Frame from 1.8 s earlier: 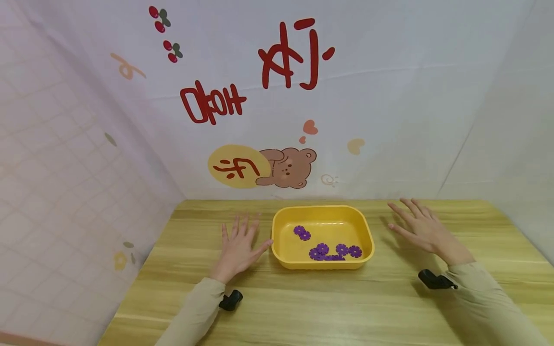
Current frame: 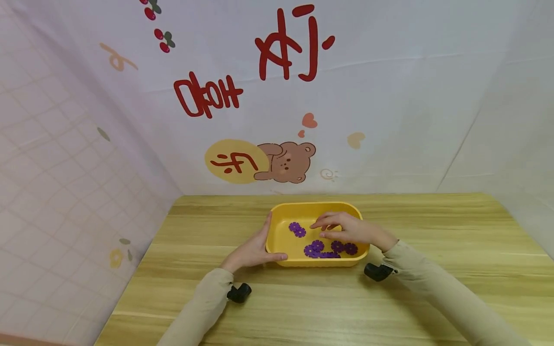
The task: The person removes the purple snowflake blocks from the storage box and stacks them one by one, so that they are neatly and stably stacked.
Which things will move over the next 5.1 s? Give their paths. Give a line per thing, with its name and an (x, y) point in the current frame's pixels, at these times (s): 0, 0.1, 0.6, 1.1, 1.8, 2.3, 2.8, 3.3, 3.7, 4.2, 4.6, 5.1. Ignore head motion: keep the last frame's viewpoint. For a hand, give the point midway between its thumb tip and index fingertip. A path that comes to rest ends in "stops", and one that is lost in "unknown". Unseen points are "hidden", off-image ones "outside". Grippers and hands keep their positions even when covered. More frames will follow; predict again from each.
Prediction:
purple snowflake block: (318, 246) (318, 246) (318, 246) (315, 247) (314, 240) (320, 232) (334, 221) (356, 215) (369, 215) (382, 219) (388, 223) (400, 222)
right hand: (318, 233) (316, 237) (316, 247) (315, 251) (313, 245) (320, 237) (334, 225) (356, 218) (371, 216) (383, 220) (389, 225) (403, 222)

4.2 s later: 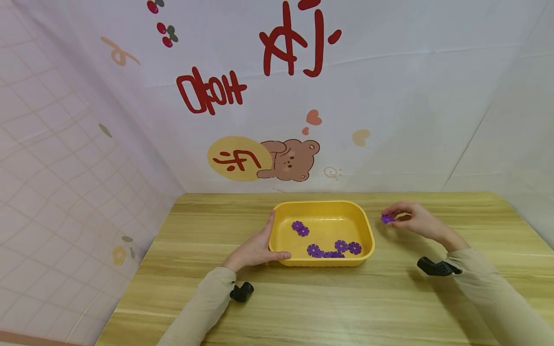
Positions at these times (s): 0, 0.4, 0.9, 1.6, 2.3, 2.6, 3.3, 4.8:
purple snowflake block: (388, 218) (394, 223) (406, 221) (410, 224) hidden hidden (411, 223) (411, 223)
right hand: (389, 220) (395, 225) (409, 222) (411, 222) (389, 212) (377, 210) (346, 228) (319, 253)

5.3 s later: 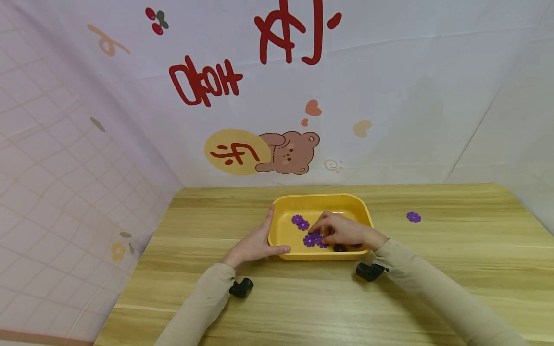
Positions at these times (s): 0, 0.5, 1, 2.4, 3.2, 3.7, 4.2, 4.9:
purple snowflake block: (315, 236) (318, 235) (316, 232) (357, 214) (383, 210) (398, 211) (414, 215) (414, 216)
right hand: (317, 240) (317, 238) (315, 235) (358, 217) (385, 211) (401, 213) (416, 216) (419, 218)

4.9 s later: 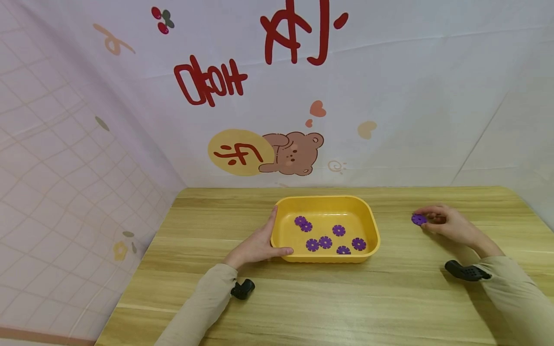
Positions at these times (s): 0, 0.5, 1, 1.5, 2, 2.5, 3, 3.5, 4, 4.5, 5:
right hand: (424, 221) (421, 220) (422, 220) (421, 217) (400, 209) (373, 206) (343, 224) (327, 238) (323, 243) (322, 251) (320, 250)

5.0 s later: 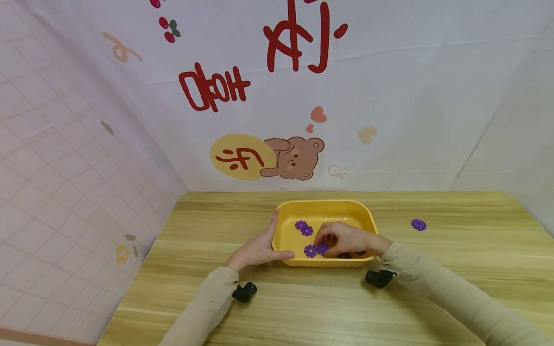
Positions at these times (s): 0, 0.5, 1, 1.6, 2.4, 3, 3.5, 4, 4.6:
purple snowflake block: (323, 248) (321, 245) (329, 236) (355, 224) (386, 216) (411, 218) (419, 221) stops
right hand: (320, 254) (320, 249) (328, 241) (354, 229) (386, 220) (412, 220) (421, 221) stops

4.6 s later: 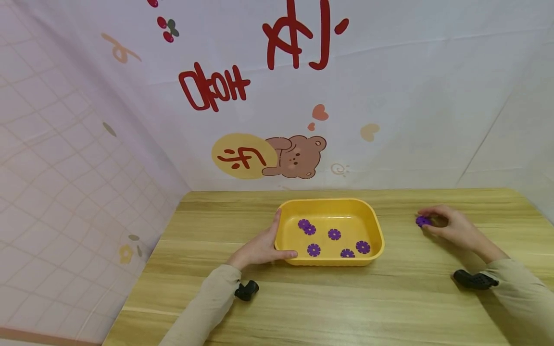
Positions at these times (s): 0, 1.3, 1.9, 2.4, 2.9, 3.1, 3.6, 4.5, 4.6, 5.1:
purple snowflake block: (313, 250) (313, 250) (313, 250) (313, 250) (313, 250) (313, 250) (312, 249) (309, 243) (311, 242) (319, 235)
right hand: (424, 221) (386, 216) (349, 235) (324, 254) (314, 249) (312, 248) (311, 252) (310, 246) (310, 245) (319, 239)

